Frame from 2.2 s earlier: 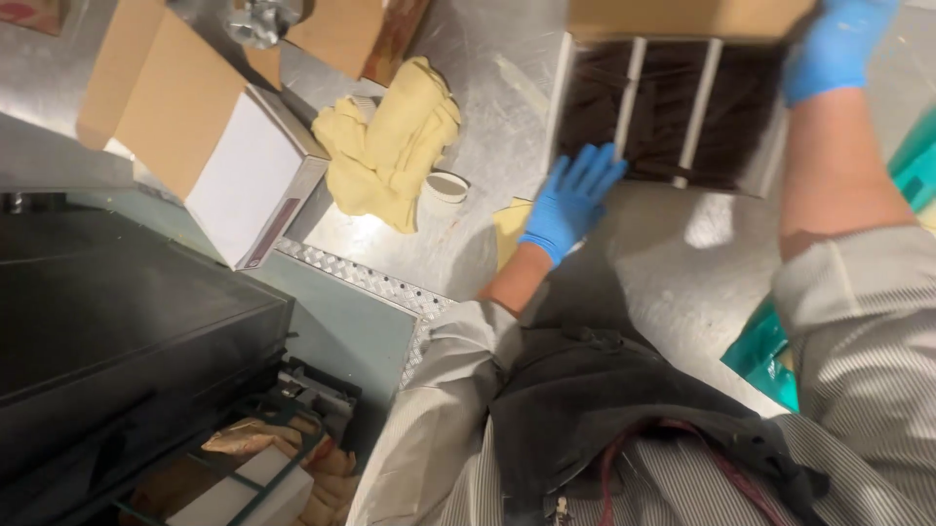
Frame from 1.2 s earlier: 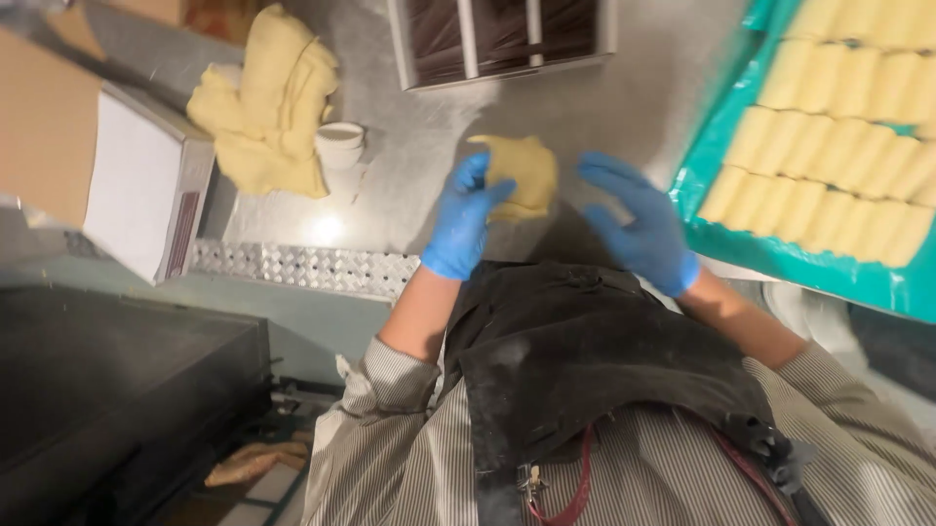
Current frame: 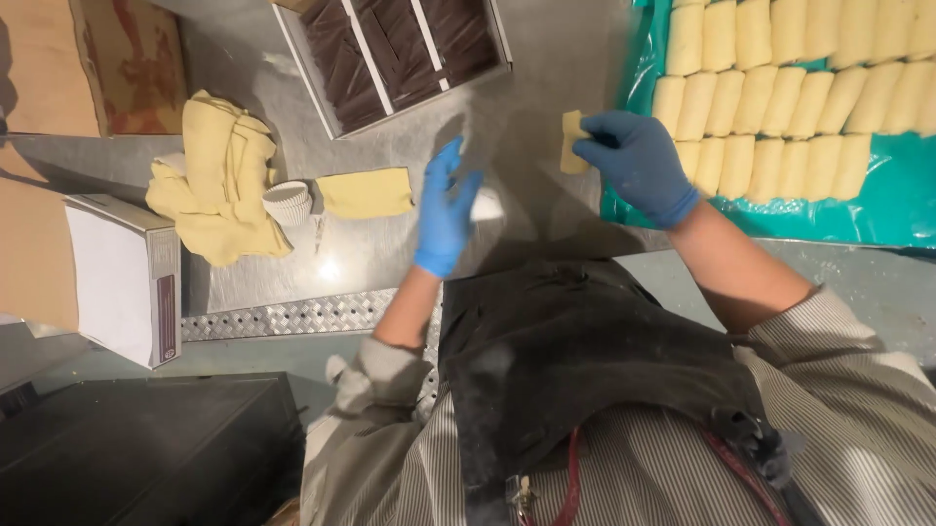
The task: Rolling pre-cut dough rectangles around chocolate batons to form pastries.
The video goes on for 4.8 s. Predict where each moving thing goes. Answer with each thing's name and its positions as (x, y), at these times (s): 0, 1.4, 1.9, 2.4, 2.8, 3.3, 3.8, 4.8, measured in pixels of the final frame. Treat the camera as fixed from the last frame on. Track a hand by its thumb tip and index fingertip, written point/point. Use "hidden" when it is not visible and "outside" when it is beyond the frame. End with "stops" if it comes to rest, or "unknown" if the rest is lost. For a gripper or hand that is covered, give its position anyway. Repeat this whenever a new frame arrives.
dough rectangle: (576, 142) (525, 155) stops
left hand: (476, 176)/(455, 140) (525, 226)/(518, 197) (525, 225)/(520, 196) (523, 222)/(519, 196) (522, 223)/(521, 196) (524, 221)/(519, 194) (520, 214)/(515, 189) (531, 186)/(523, 179)
right hand: (572, 151)/(576, 128) (484, 57)/(491, 58) (487, 62)/(481, 55) (489, 47)/(489, 54) (485, 46)/(491, 48) (486, 55)/(477, 46) (539, 83)/(529, 57) (557, 176)/(553, 174)

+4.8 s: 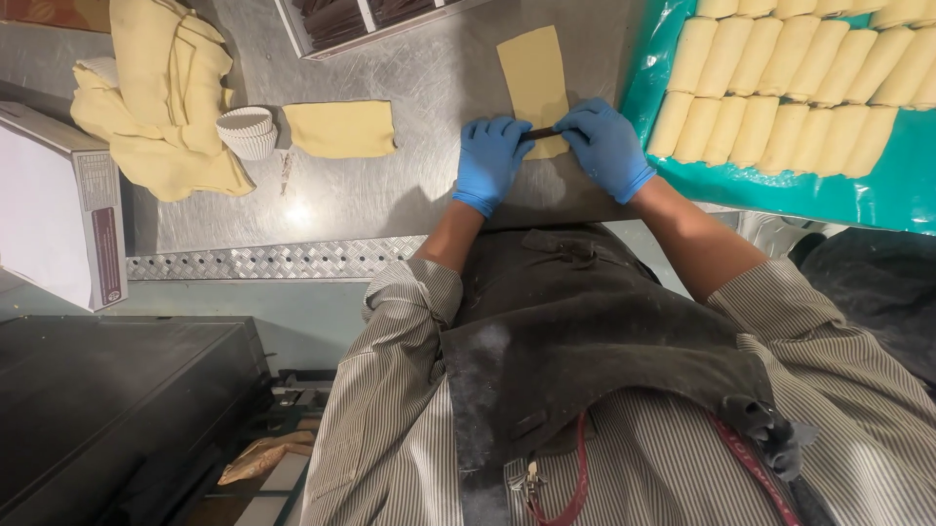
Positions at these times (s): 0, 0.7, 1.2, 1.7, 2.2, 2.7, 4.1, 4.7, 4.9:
left hand: (533, 140)/(525, 131) (531, 149)/(523, 142) (536, 161)/(536, 124) (473, 145)/(431, 102) (408, 148)/(391, 127) (530, 148)/(526, 124) (525, 126)/(529, 101) (542, 145)/(540, 124) (538, 141)/(539, 126)
right hand: (563, 130)/(560, 127) (558, 155)/(564, 143) (558, 117)/(566, 100) (555, 166)/(557, 124) (577, 161)/(573, 143) (544, 146)/(545, 124) (558, 116)/(557, 112) (552, 144)/(552, 124) (549, 143)/(544, 120)

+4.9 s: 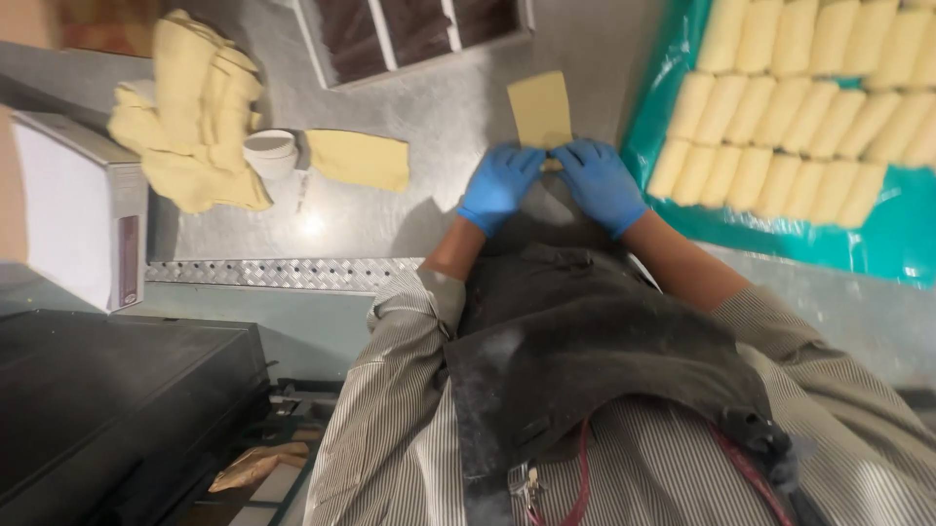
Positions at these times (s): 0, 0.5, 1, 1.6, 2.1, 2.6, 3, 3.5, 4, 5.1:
dough rectangle: (541, 118) (537, 114) (541, 119) (545, 122) (542, 111) (511, 85) (677, 134) (905, 160) hidden hidden
dough rectangle: (358, 159) (358, 159) (358, 159) (358, 159) (358, 159) (358, 159) (358, 159) (358, 159) (358, 158) (493, 130)
left hand: (546, 168)/(548, 153) (542, 162)/(546, 138) (542, 157)/(544, 134) (542, 148)/(549, 125) (526, 138)/(512, 109) (445, 132)/(491, 120) (559, 128)/(592, 120) (446, 147)/(451, 139) (370, 155)/(372, 162) (482, 107)/(467, 75)
right hand: (558, 169)/(553, 148) (553, 155)/(547, 136) (558, 162)/(555, 140) (553, 153)/(553, 133) (532, 180)/(522, 132) (512, 99)/(524, 76) (693, 144)/(679, 155) (903, 166)/(931, 158) (803, 137)/(835, 110) outside

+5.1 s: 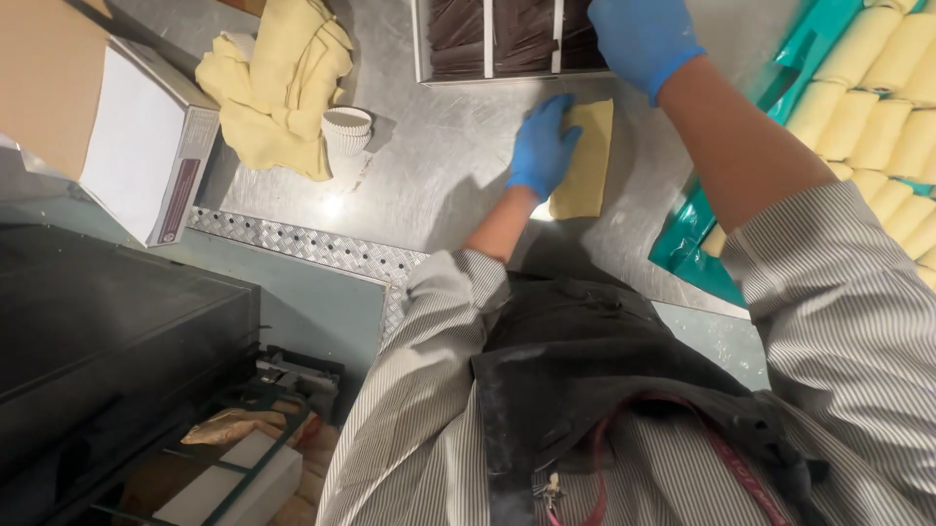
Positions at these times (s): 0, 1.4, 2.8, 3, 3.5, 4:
left hand: (574, 133)/(566, 101) (555, 212)/(554, 204) (529, 199)/(515, 178) (528, 194)/(513, 168) (532, 184)/(531, 161) (568, 183)/(568, 181)
right hand: (611, 17)/(609, 21) (591, 222)/(593, 203) outside (614, 9)/(608, 7) (611, 189)/(607, 177) (602, 185)/(595, 182)

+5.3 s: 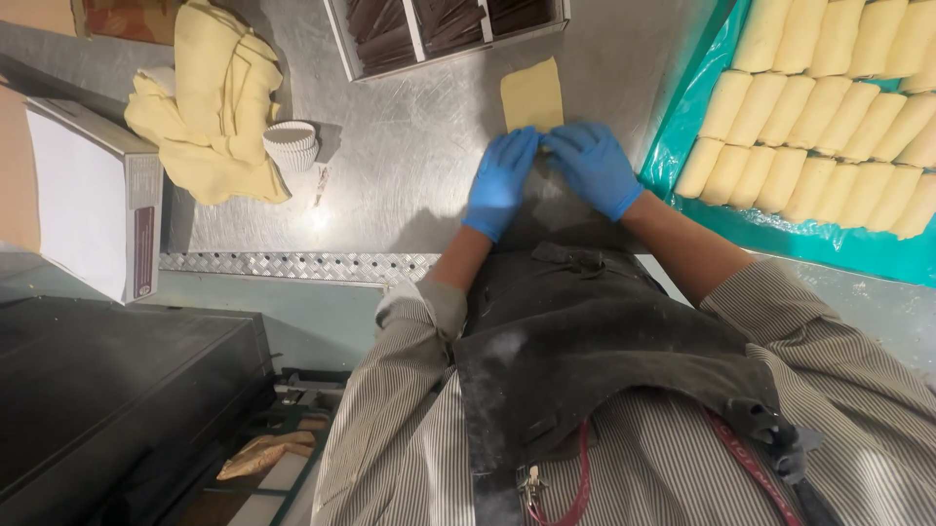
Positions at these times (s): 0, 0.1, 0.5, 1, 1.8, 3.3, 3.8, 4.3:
dough rectangle: (532, 101) (535, 98) (538, 105) (544, 100) (520, 78) outside hidden hidden
left hand: (530, 155)/(542, 133) (532, 154)/(542, 129) (535, 151)/(537, 122) (538, 139)/(543, 111) (470, 146)/(502, 136) (416, 103)/(413, 98) (233, 60)/(205, 79) (215, 46)/(177, 2)
right hand: (545, 156)/(545, 133) (545, 158)/(546, 137) (553, 155)/(551, 133) (552, 145)/(547, 120) (508, 104)/(526, 69) (934, 132)/outside unknown

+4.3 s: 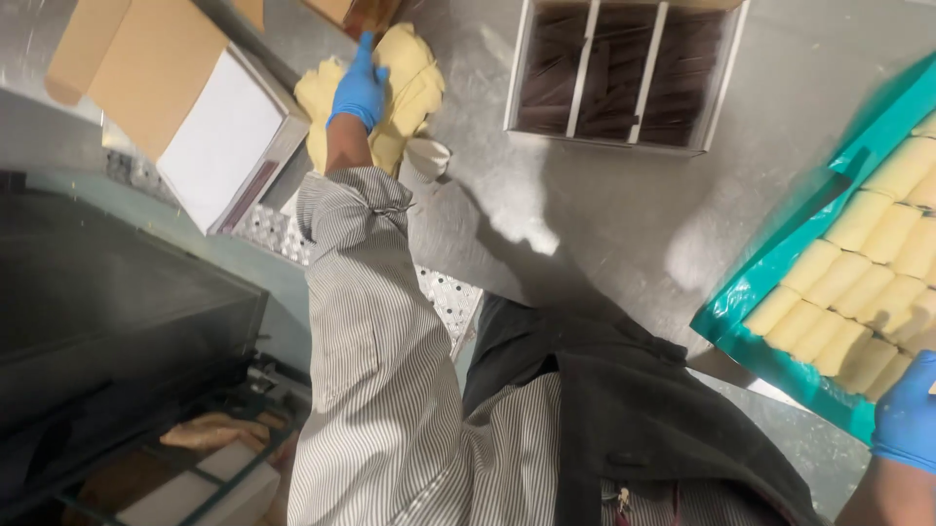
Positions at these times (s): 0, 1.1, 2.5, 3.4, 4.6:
dough rectangle: hidden (506, 165) (701, 277) (643, 234) (660, 225)
dough rectangle: hidden (494, 172) (624, 260) (445, 173) (445, 173)
left hand: (377, 73)/(366, 33) (491, 161)/(494, 130) (584, 239)/(602, 237) (594, 256)/(585, 230) (630, 283)/(641, 247)
right hand: (931, 359)/(908, 369) (737, 319)/(746, 280) (748, 283)/(733, 281) (646, 309)/(630, 296) (630, 305)/(645, 269)

